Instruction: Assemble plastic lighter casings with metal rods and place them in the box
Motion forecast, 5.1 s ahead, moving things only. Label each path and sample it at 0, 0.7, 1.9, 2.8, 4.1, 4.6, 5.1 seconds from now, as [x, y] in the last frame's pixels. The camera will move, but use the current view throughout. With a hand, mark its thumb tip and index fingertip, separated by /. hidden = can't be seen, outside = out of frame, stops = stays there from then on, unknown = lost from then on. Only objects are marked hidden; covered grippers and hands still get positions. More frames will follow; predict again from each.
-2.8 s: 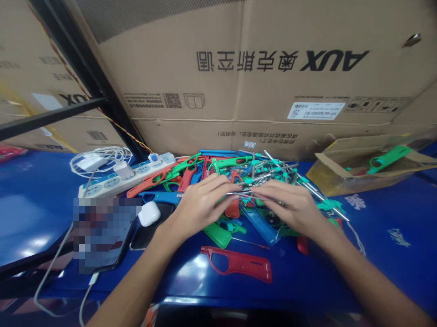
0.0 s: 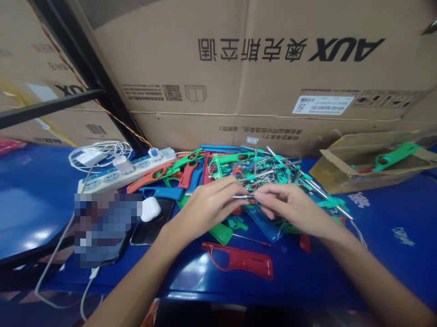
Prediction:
metal tube with green fitting and white wires: [237, 197] [239, 196] [236, 202] [219, 190] [199, 263] stops
red lighter casing half: [238, 259] [238, 259] [238, 259] [238, 259] [246, 265] stops
left hand: [247, 203]/[247, 196] [248, 202]/[252, 193] [252, 209]/[246, 204] [233, 194]/[236, 190] [210, 264]/[215, 259] [210, 261]/[217, 254] [209, 266]/[219, 262]
right hand: [254, 196]/[259, 212] [254, 201]/[248, 202] [248, 202]/[254, 213] [259, 206]/[252, 191] [250, 272]/[242, 266] stops

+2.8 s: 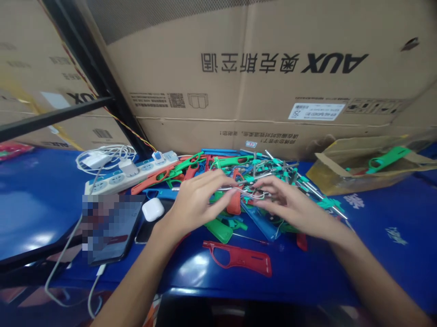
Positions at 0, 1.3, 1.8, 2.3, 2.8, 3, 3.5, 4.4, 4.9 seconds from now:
metal tube with green fitting and white wires: [220, 190] [202, 258] [202, 254] [203, 255] [205, 252] [206, 251] [203, 249] stops
left hand: [233, 193]/[236, 190] [212, 259]/[216, 254] [211, 257]/[218, 250] [211, 260]/[220, 257] [210, 259]/[221, 253] [210, 258]/[220, 253] [210, 254]/[219, 249] [210, 257]/[221, 246] [211, 258]/[215, 255]
right hand: [257, 204]/[250, 190] [250, 267]/[242, 262] [249, 265]/[245, 261] [249, 266]/[244, 264] [251, 260]/[246, 242] [252, 259]/[250, 252] [245, 261]/[245, 261] stops

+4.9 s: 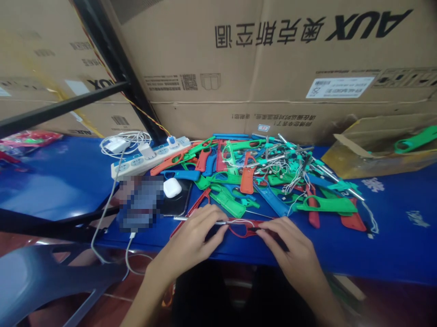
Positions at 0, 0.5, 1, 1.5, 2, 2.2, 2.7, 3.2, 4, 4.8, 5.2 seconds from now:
metal tube with green fitting and white wires: [218, 222] [217, 225] [220, 223] [220, 225] [219, 222] [218, 221] [220, 222] [223, 220] [216, 223] [216, 221] [233, 227]
red lighter casing half: [257, 228] [257, 228] [259, 229] [259, 228] [258, 228] [258, 228] [259, 228] [259, 230] [256, 229] [257, 228] [275, 234]
left hand: [226, 228]/[230, 227] [229, 227]/[226, 229] [231, 227]/[228, 229] [233, 229]/[232, 228] [230, 224]/[233, 219] [228, 223]/[233, 225] [232, 223]/[228, 223] [236, 225]/[235, 220] [223, 226]/[230, 221] [225, 223]/[234, 220] [244, 231]/[248, 228]
right hand: [260, 232]/[258, 232] [262, 236]/[260, 236] [261, 233]/[260, 233] [261, 238]/[260, 238] [258, 239]/[258, 239] [258, 239]/[257, 239] [262, 232]/[260, 233] [262, 232]/[261, 233] [259, 232]/[258, 233] [259, 230]/[256, 232] [283, 238]/[278, 238]

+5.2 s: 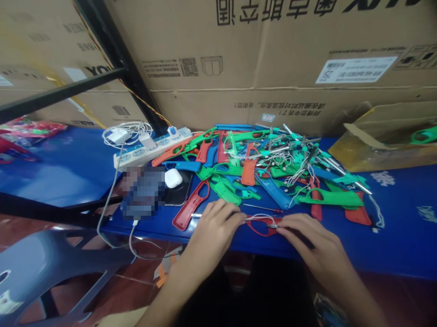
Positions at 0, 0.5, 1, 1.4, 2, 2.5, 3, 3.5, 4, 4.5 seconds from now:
left hand: [243, 222]/[248, 219] [245, 227]/[250, 225] [243, 225]/[249, 225] [242, 225]/[248, 224] [241, 225]/[246, 223] [243, 226]/[245, 222] [264, 240]/[268, 230] [264, 239]/[270, 231] [264, 237]/[273, 230] [257, 219]/[258, 209]
right hand: [282, 230]/[278, 229] [287, 232]/[277, 234] [284, 232]/[278, 235] [286, 240]/[278, 235] [283, 244]/[278, 232] [294, 239]/[279, 234] stops

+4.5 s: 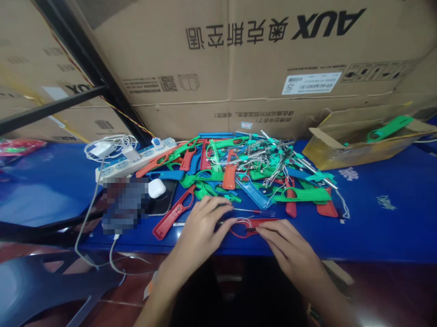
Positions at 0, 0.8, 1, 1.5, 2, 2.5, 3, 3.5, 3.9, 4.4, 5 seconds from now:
thin metal rod with red tip: [246, 211] [245, 209] [245, 210] [244, 206] [237, 206] [237, 204] [236, 209] [242, 208] stops
left hand: [236, 222]/[237, 212] [234, 227]/[238, 216] [234, 229]/[238, 218] [233, 227]/[238, 218] [233, 227]/[237, 219] [232, 227]/[239, 219] [231, 228]/[240, 220] [232, 227]/[239, 221] [232, 227]/[239, 219] [235, 230]/[239, 220] [236, 232]/[237, 219]
right hand: [270, 238]/[255, 233] [250, 215]/[248, 223] [249, 215]/[249, 222] [240, 214]/[244, 218] [240, 209]/[241, 212] [241, 206]/[238, 205] [249, 232]/[245, 220] [249, 232]/[245, 220] [250, 233]/[241, 222] [248, 232]/[242, 221] [247, 233]/[241, 217]

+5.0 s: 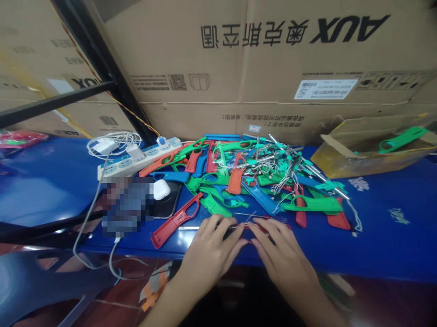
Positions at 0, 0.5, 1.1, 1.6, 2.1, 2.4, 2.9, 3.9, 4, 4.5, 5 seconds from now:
metal tube with green fitting and white wires: [222, 228] [222, 227] [222, 227] [223, 227] [222, 231] [222, 232] [223, 232] [221, 236] stops
left hand: [243, 240]/[244, 226] [240, 230]/[243, 224] [239, 224]/[242, 226] [240, 225]/[241, 227] [244, 230]/[244, 230] [243, 232]/[244, 232] [243, 234]/[245, 233] [247, 241]/[247, 233] [247, 242]/[247, 234] [246, 242]/[247, 234] [246, 245]/[248, 233]
right hand: [255, 241]/[248, 224] [254, 241]/[249, 226] [258, 243]/[250, 228] [260, 242]/[252, 229] [263, 243]/[255, 233] [262, 241]/[256, 227] [264, 226]/[256, 231] [267, 235]/[257, 230] [267, 237]/[258, 229] [267, 239]/[258, 232] [261, 242]/[257, 233]

